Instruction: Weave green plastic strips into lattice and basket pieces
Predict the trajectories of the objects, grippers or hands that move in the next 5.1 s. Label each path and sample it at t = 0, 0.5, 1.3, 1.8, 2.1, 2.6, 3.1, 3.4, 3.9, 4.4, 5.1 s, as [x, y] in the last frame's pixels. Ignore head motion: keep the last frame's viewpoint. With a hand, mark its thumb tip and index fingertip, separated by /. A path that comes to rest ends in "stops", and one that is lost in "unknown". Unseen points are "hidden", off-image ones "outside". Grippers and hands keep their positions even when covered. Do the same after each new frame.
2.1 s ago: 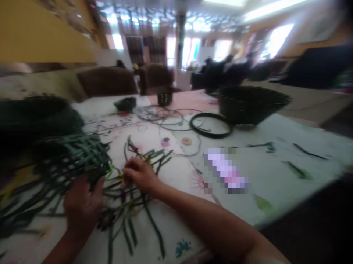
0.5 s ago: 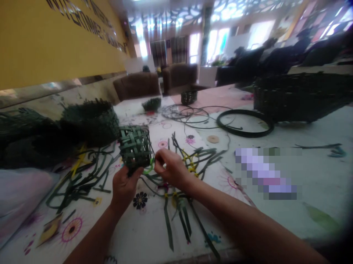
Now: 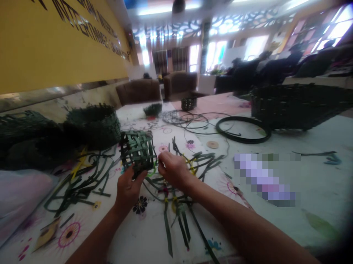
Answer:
small dark green woven basket: [137, 152] [133, 152] [113, 149] [118, 152] [118, 142] [96, 143] [107, 154] stops
green strip lattice with yellow ties: [179, 183] [179, 183] [179, 183] [179, 183] [179, 183] [179, 183] [179, 183] [179, 183] [179, 183] [172, 179] [171, 176]
light green pipe cleaner: [153, 172] [150, 170] [154, 160] [161, 158] [161, 158] [161, 158] [164, 152] [159, 143] [135, 174] [187, 164] [198, 181]
left hand: [144, 171]/[144, 168] [143, 170]/[143, 166] [117, 160]/[114, 158] [119, 160]/[116, 163] [115, 159]/[114, 159] [97, 159]/[97, 160] [118, 161]/[123, 156] [123, 170]/[124, 161] [131, 169]/[140, 169] [173, 192]/[177, 190] [174, 187]/[171, 187]
right hand: [160, 163]/[159, 165] [149, 173]/[153, 177] [157, 172]/[160, 177] [160, 168]/[162, 171] [159, 169]/[162, 171] [159, 171]/[162, 172] [161, 161]/[165, 162] [162, 155]/[164, 158] [152, 176]/[153, 180] [197, 171]/[194, 170] [213, 177]/[210, 180]

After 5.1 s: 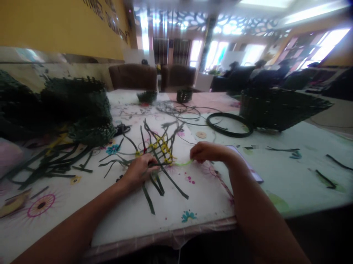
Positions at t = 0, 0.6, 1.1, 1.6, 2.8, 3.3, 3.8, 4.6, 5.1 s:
green strip lattice with yellow ties: [157, 154] [154, 150] [159, 152] [159, 153] [160, 155] [158, 159] [158, 158] [151, 151] [145, 148]
light green pipe cleaner: [183, 163] [156, 156] [160, 163] hidden hidden hidden hidden [155, 157] [151, 155]
left hand: [159, 166]/[156, 167] [156, 160]/[151, 154] [161, 164]/[160, 165] [166, 166]/[165, 167] [163, 167]/[168, 169] [162, 169]/[165, 171] [160, 165]/[162, 166] [153, 156]/[153, 158] [152, 154]/[151, 152]
right hand: [197, 160]/[194, 162] [161, 160]/[162, 160] [168, 168]/[170, 170] [167, 170]/[172, 173] [168, 160]/[162, 160] [165, 159]/[162, 159] [170, 162]/[168, 166] [170, 147]/[168, 149] [153, 160]/[158, 162]

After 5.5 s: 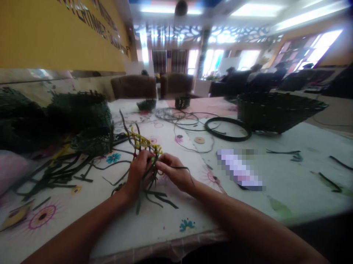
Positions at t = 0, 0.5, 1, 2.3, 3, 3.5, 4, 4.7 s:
green strip lattice with yellow ties: [147, 154] [148, 156] [148, 158] [145, 156] [147, 163] [151, 165] stops
light green pipe cleaner: [153, 161] [151, 166] [155, 168] [152, 159] [153, 166] [157, 169] [160, 172] [159, 175]
left hand: [154, 159]/[154, 159] [154, 165]/[154, 163] [153, 165]/[156, 164] [149, 162]/[151, 164] [153, 162]/[148, 161] [155, 166]/[149, 167] [157, 168]/[157, 170] [157, 169]/[155, 171]
right hand: [155, 162]/[159, 166] [151, 170]/[156, 170] [152, 168]/[152, 170] [159, 170]/[159, 174] [160, 171]/[160, 174] [157, 166]/[159, 168] [157, 168]/[162, 171] [162, 169]/[164, 172]

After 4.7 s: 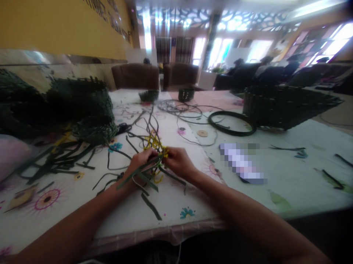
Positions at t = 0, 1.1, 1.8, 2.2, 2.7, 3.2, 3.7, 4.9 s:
light green pipe cleaner: [161, 164] [161, 167] [161, 156] [162, 155] [163, 156] [163, 156] [164, 156] [158, 157]
left hand: [159, 159]/[157, 161] [158, 156]/[152, 156] [155, 152]/[154, 151] [156, 154]/[154, 151] [155, 157]/[155, 154] stops
right hand: [164, 159]/[166, 162] [160, 159]/[158, 158] [164, 154]/[158, 148] [161, 155]/[158, 157] [162, 156]/[158, 150] [158, 157]/[157, 150] [161, 157]/[160, 160] [160, 156]/[162, 162]

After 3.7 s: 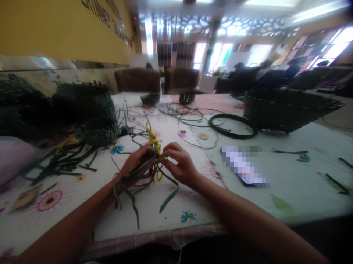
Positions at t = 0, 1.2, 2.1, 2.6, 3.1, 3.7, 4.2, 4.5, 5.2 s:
light green pipe cleaner: [165, 158] [159, 160] [152, 169] [153, 171] [154, 165] [157, 163] [156, 162] [154, 159] [150, 163]
left hand: [158, 160]/[156, 159] [158, 159]/[155, 158] [141, 163]/[148, 164] [141, 174]/[149, 169] [144, 166]/[147, 165] [155, 163]/[154, 159] [151, 163]/[150, 163] [144, 169]/[148, 162] [143, 161]/[146, 162]
right hand: [162, 159]/[161, 162] [161, 159]/[163, 165] [162, 157]/[165, 155] [166, 163]/[160, 158] [159, 160]/[164, 155] [162, 156]/[166, 155] [164, 162]/[165, 159] stops

